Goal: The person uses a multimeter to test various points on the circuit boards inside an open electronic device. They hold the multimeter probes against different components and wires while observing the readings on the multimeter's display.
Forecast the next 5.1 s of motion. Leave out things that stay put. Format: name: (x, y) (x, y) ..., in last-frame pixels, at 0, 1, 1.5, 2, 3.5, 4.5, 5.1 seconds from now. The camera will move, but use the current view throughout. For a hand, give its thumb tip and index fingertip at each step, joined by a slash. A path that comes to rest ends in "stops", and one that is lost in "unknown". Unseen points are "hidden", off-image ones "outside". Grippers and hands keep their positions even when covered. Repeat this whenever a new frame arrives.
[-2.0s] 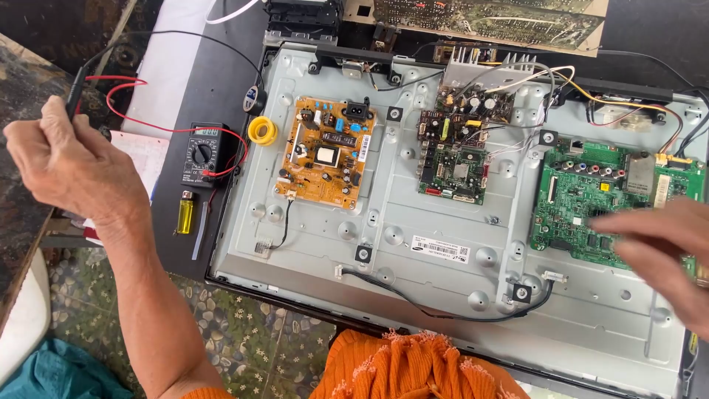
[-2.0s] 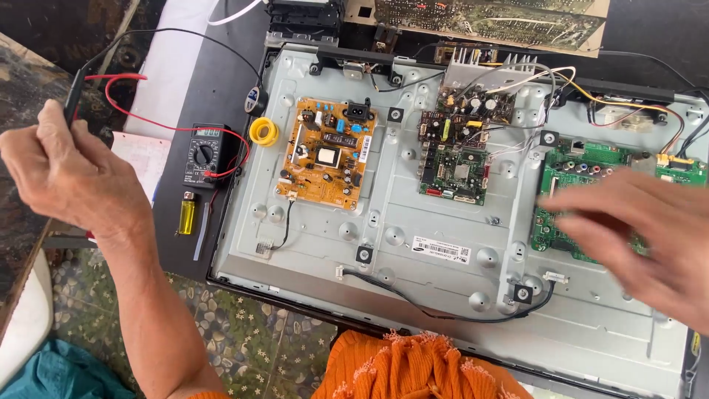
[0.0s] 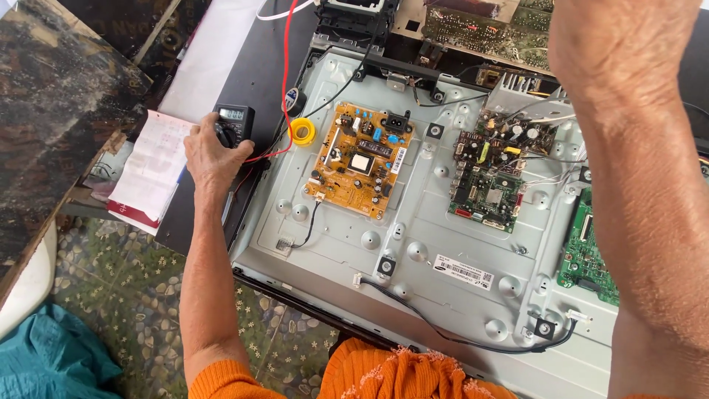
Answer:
black digital multimeter: (229, 129) (396, 255) (427, 276) (439, 281) (445, 265) (430, 259) (430, 263)
red test probe: hidden hidden hidden hidden (474, 324) (449, 303) (443, 307)
black test probe: hidden hidden hidden hidden (473, 315) (452, 292) (446, 294)
left hand: (249, 147)/(215, 116) (422, 314)/(399, 215) (449, 317)/(434, 232) (442, 282)/(447, 257) (424, 246)/(478, 243) (421, 255)/(471, 247) (421, 262)/(475, 252)

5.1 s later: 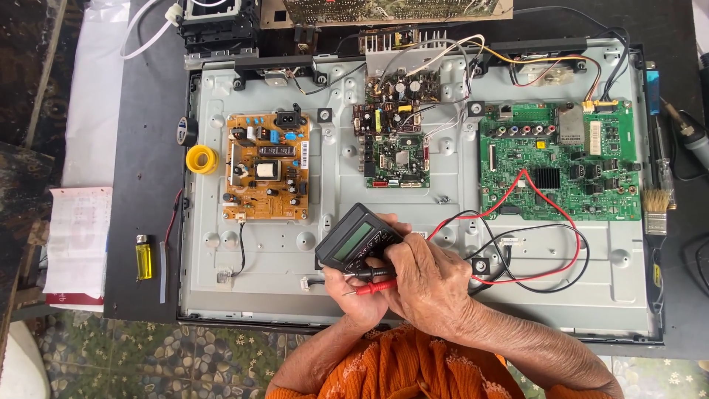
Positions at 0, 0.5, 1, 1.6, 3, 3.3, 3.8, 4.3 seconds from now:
black digital multimeter: (361, 246) (360, 245) (359, 246) (361, 242) (390, 247) (394, 241) stops
red test probe: (374, 287) (368, 287) (373, 288) (404, 302) (552, 294) (556, 276) outside outside
black test probe: (374, 274) (365, 271) (367, 271) (397, 285) (541, 277) (552, 260) outside outside
left hand: (339, 253)/(390, 223) (334, 252)/(386, 221) (335, 255)/(385, 221) (315, 251)/(383, 219) (371, 247)/(379, 208) (373, 246)/(387, 206) (372, 245)/(392, 205) (410, 257)/(414, 232)
right hand: (383, 263)/(396, 261) (390, 257)/(395, 266) (400, 279)/(396, 268) (398, 270)/(400, 262) (520, 237)/(526, 238) (557, 223)/(557, 218) outside outside/(707, 313)

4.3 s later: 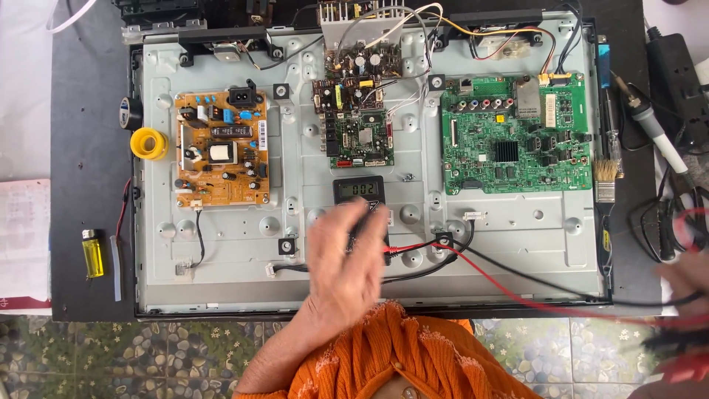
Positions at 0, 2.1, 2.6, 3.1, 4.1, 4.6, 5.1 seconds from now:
red test probe: (681, 360) hidden hidden (601, 230) (462, 263) (581, 257) (512, 261)
black test probe: (676, 341) hidden hidden (579, 243) (435, 254) (373, 255) (388, 256)
left hand: (376, 236)/(378, 209) (476, 376)/(508, 337) (457, 310)/(478, 291) (472, 319)/(488, 276) (454, 297)/(445, 305) (389, 295)/(406, 277) (407, 291)/(417, 278)

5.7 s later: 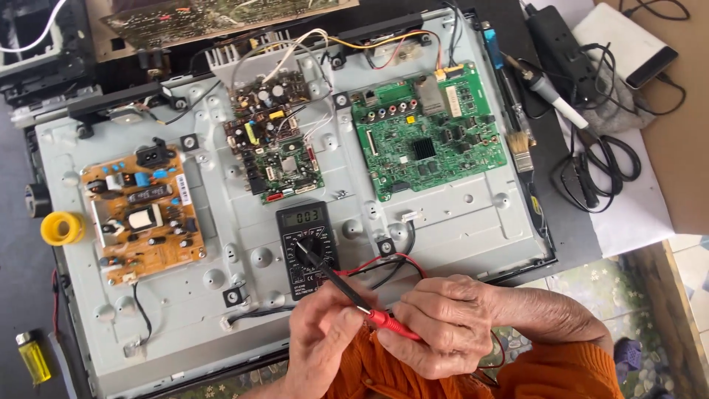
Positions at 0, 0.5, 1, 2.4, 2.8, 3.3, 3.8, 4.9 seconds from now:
red test probe: (397, 326) (374, 335) (470, 266) (543, 218) (436, 161) (366, 96) (327, 82) (280, 99)
black test probe: (336, 282) (345, 276) (270, 282) (205, 192) (219, 173) (216, 136) (203, 131) (204, 116)
left hand: (362, 314)/(372, 304) (366, 323)/(375, 306) (299, 341)/(291, 323) (157, 224)/(172, 198) (200, 185)/(199, 176) (199, 147)/(218, 137) (198, 134)/(197, 122) (205, 122)/(203, 112)
right hand: (390, 329)/(384, 334) (386, 336)/(367, 344) (457, 266)/(449, 280) (549, 248)/(549, 238) (453, 179)/(456, 174) (383, 104)/(370, 93) (347, 85)/(335, 78) (300, 113)/(281, 98)

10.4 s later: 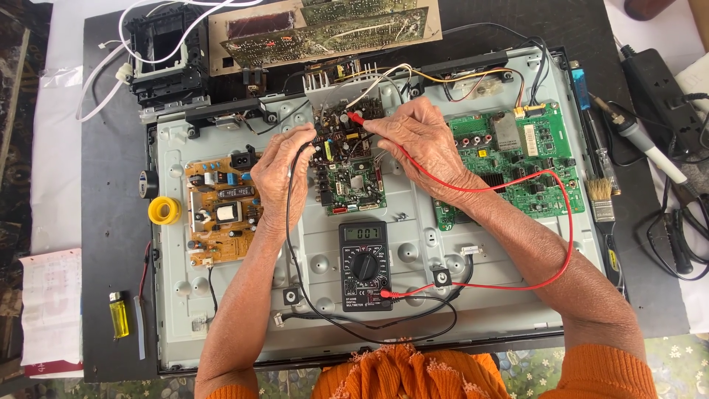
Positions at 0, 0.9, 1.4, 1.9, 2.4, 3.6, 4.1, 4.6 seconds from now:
red test probe: (364, 123) (365, 122) (364, 129) (360, 132) (363, 129) (361, 127) (357, 127) (360, 159)
right hand: (381, 138)/(366, 123) (384, 135)/(372, 121) (376, 145)/(361, 135) (371, 156)/(357, 144) (377, 151)/(363, 138) (376, 151)/(363, 135) (373, 151)/(360, 136) (377, 169)/(360, 161)

